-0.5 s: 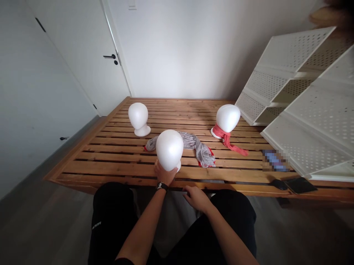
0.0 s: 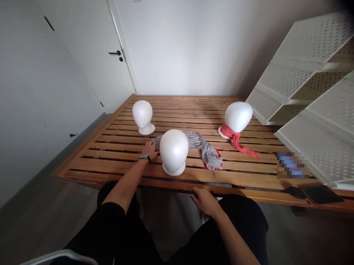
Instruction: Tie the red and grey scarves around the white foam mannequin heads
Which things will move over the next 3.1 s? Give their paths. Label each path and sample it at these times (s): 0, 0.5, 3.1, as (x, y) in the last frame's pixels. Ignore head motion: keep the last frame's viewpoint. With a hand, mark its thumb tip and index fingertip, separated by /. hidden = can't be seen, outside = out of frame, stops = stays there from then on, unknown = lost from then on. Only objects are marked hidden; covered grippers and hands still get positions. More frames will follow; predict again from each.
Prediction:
grey scarf: (194, 140) (189, 140) (181, 143)
left hand: (157, 151)/(157, 145) (168, 103)/(168, 108) (98, 112)/(93, 122)
right hand: (192, 195)/(191, 195) (192, 193)/(190, 193) (238, 156)/(240, 161)

